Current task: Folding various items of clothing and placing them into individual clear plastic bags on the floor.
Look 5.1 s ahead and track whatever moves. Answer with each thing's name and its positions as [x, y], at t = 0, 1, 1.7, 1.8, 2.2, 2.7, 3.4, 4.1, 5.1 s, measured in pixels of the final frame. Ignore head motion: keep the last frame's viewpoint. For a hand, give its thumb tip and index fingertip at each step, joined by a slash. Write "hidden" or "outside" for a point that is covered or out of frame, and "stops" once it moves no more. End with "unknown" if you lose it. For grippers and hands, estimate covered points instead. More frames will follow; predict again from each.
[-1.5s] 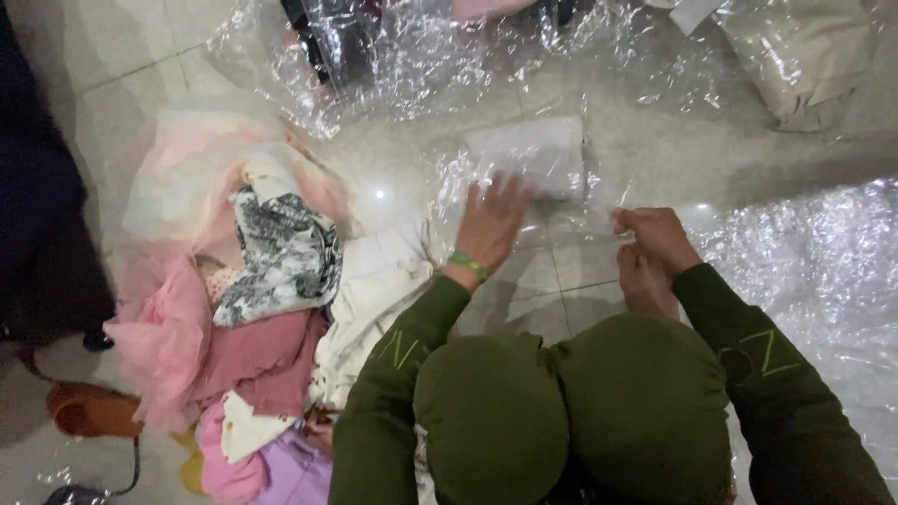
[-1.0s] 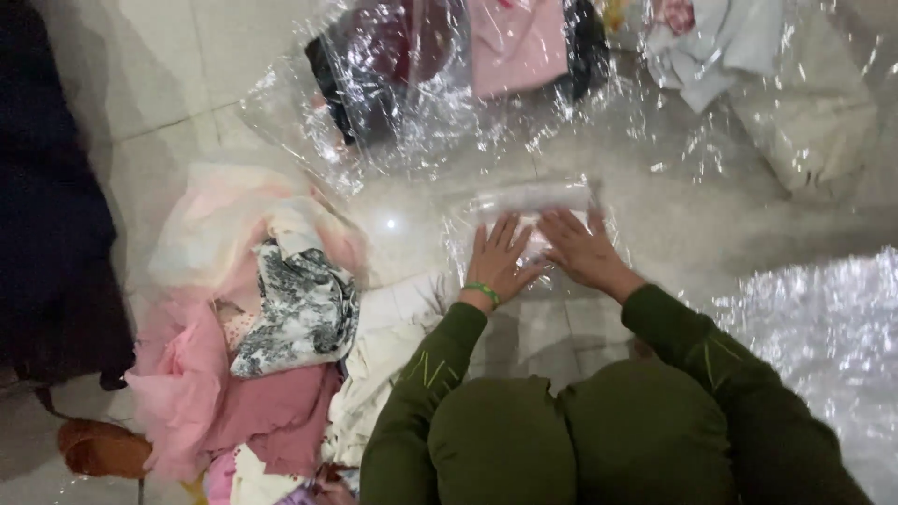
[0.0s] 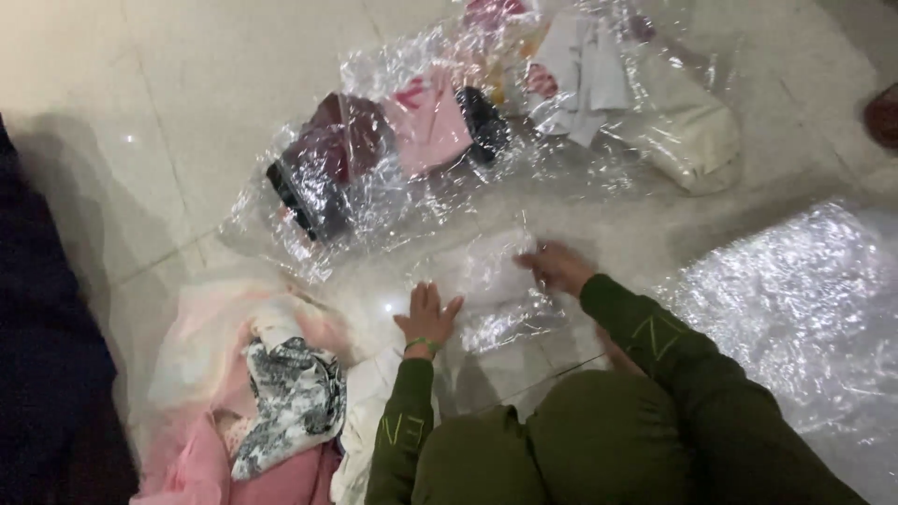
white garment in clear plastic bag: [484, 271] hidden [503, 121] stops
black and white patterned garment: [295, 407] [295, 407] [278, 361] [263, 351] [373, 317] [457, 293] [509, 267] [525, 283] [525, 283]
clear plastic bag: hidden hidden hidden hidden hidden hidden hidden [787, 323] [545, 284]
left hand: [460, 294]/[433, 284] [464, 371]/[457, 350] [267, 369]/[260, 343] [265, 330]/[262, 321] [347, 257]/[375, 232] [469, 340]/[471, 340] [516, 304]/[517, 272] [512, 307]/[516, 277] [485, 239]/[489, 237]
right hand: [521, 261]/[531, 271] [496, 301]/[480, 274] [417, 333]/[406, 322] [412, 304]/[402, 295] [410, 287]/[327, 172] [540, 325]/[503, 314] [533, 264]/[541, 256] [761, 306]/[757, 287] [613, 337]/[579, 320]

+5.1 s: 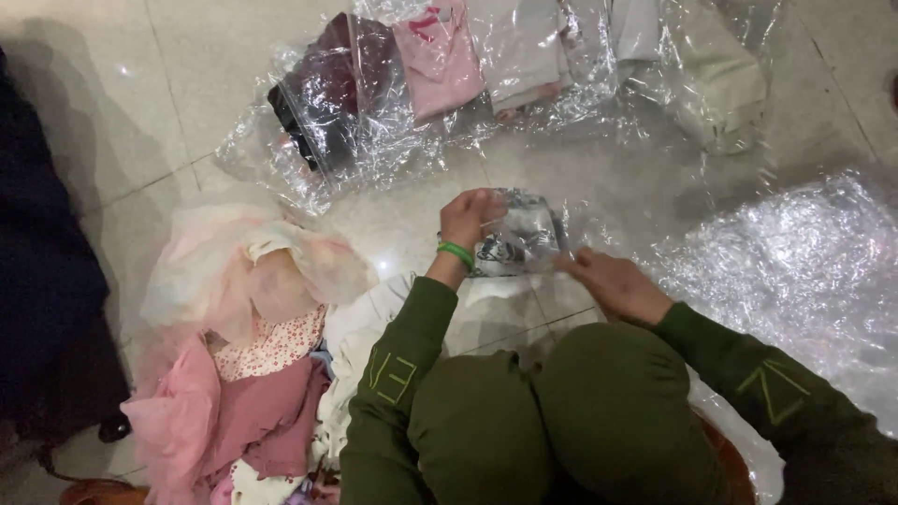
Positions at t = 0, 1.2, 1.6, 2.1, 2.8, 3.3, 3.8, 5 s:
black and white patterned garment: [516, 236] [516, 236] [516, 236] [490, 245] [531, 233] [476, 246] [430, 216] [422, 282]
clear plastic bag: [540, 241] [491, 223] [461, 300] [63, 324] [334, 304] [415, 283] [430, 261] [464, 213]
left hand: [484, 192]/[488, 190] [448, 220]/[410, 205] [416, 262]/[432, 249] [172, 339]/[156, 319] [311, 263]/[301, 257] [384, 231]/[377, 206] [510, 251]/[512, 218] [398, 198]/[406, 171]
right hand: [603, 298]/[571, 279] [545, 183]/[533, 165] [443, 264]/[429, 256] [488, 241]/[484, 181] [543, 231]/[542, 208] [481, 231]/[474, 192] [437, 185]/[461, 151] [568, 64]/[568, 57]

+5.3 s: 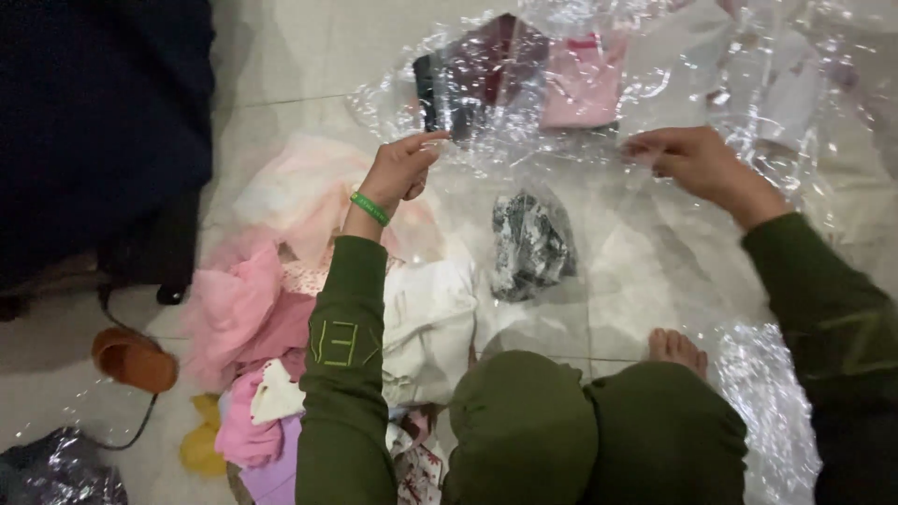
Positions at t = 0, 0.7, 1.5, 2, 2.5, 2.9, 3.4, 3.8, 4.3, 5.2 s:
black and white patterned garment: [533, 245] [550, 252] [568, 255] [569, 246] [515, 234] [516, 225] [556, 262] [540, 244] [541, 257] [582, 187]
clear plastic bag: [547, 224] [573, 254] [593, 265] [591, 265] [525, 224] [526, 222] [553, 251] [544, 244] [537, 254] [598, 167]
left hand: [432, 154]/[445, 136] [596, 327]/[578, 288] [540, 251]/[535, 249] [605, 285]/[595, 280] [452, 196]/[450, 196] [439, 197]/[437, 195] [536, 233]/[533, 228] [472, 213]/[474, 211] [452, 217]/[464, 227] [470, 140]/[473, 139]
right hand: [643, 161]/[630, 142] [549, 164]/[541, 152] [591, 175]/[572, 171] [629, 185]/[617, 176] [620, 190]/[613, 159] [602, 175]/[612, 169] [588, 240]/[603, 235] [655, 283]/[668, 259] [567, 235]/[582, 172] [778, 119]/[778, 116]

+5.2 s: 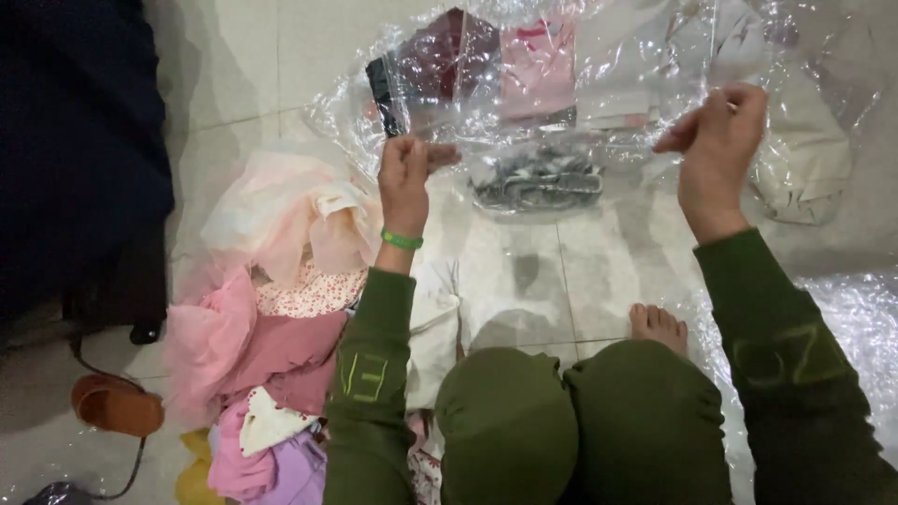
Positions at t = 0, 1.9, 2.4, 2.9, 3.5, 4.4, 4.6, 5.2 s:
black and white patterned garment: [537, 182] [545, 260] [537, 265] [540, 269] [542, 259] [479, 72] stops
clear plastic bag: [550, 161] [545, 278] [540, 283] [543, 293] [540, 284] [493, 94] stops
left hand: [419, 146]/[423, 144] [522, 264]/[508, 239] [521, 277]/[515, 251] [498, 282]/[482, 261] [507, 276]/[491, 253] [500, 305]/[499, 283] [485, 304]/[484, 290] [491, 296]/[489, 300]
right hand: [719, 95]/[719, 92] [587, 274]/[588, 251] [563, 281]/[556, 256] [595, 278]/[615, 254] [583, 257]/[589, 259] [516, 206]/[507, 168] [502, 270]/[484, 244] [436, 258]/[425, 241]

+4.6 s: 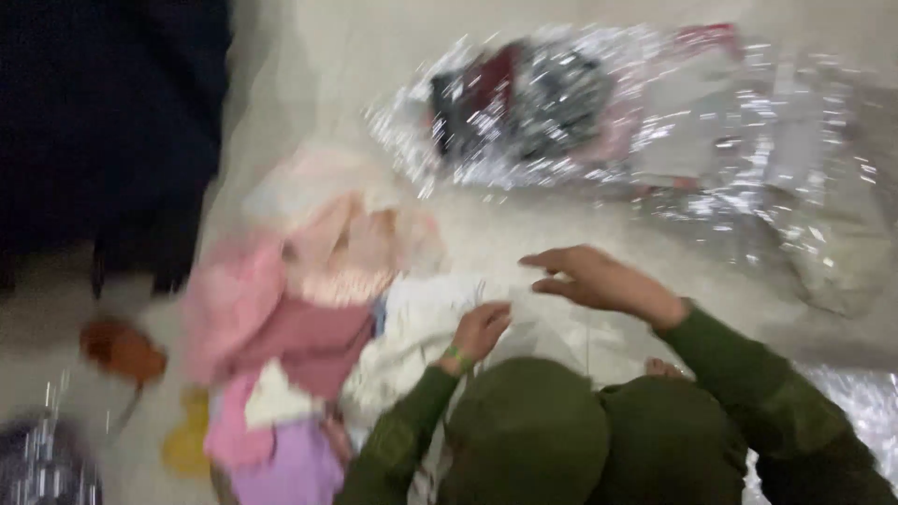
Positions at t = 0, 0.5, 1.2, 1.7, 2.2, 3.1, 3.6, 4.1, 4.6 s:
peach and cream tulle dress: [344, 224] [344, 224] [344, 224] [278, 164] [426, 176] [629, 173] [610, 172] [617, 171] [562, 256]
left hand: [508, 320]/[508, 306] [513, 313]/[508, 317] [351, 197]/[353, 163] [253, 163]/[241, 155] [357, 97]/[368, 81] [576, 260]/[591, 113] [609, 198]/[552, 143] [585, 224]/[637, 189] [514, 229]/[601, 246]
right hand: [540, 289]/[526, 261] [484, 263]/[475, 245] [489, 250]/[480, 236] [497, 250]/[485, 239] [526, 223]/[566, 126] [645, 161]/[644, 107] [630, 177]/[660, 114] [599, 222]/[643, 152] [553, 315]/[541, 319]

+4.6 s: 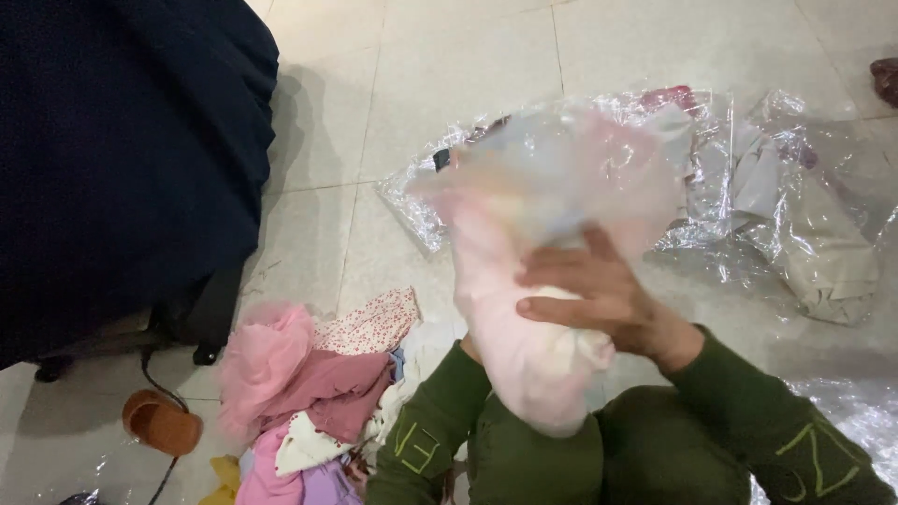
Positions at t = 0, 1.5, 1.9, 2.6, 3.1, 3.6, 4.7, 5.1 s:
peach and cream tulle dress: [540, 260] [548, 329] [787, 433] [629, 358] [629, 358] [686, 347] [567, 332] [555, 376]
clear plastic bag: hidden hidden hidden [692, 293] [587, 295] [498, 228] [479, 283] [494, 325]
left hand: [494, 239]/[576, 250] [597, 274]/[596, 240] [620, 318]/[628, 277] [554, 223]/[581, 251] [541, 244]/[539, 242] [438, 182]/[448, 185] [465, 281]/[420, 288] [578, 323]/[566, 307]
right hand: [532, 302]/[519, 302] [575, 335]/[576, 323] [802, 454]/[839, 449] [640, 368]/[639, 333] [617, 343]/[614, 331] [708, 360]/[696, 305] [577, 335]/[565, 295] [586, 377]/[567, 348]

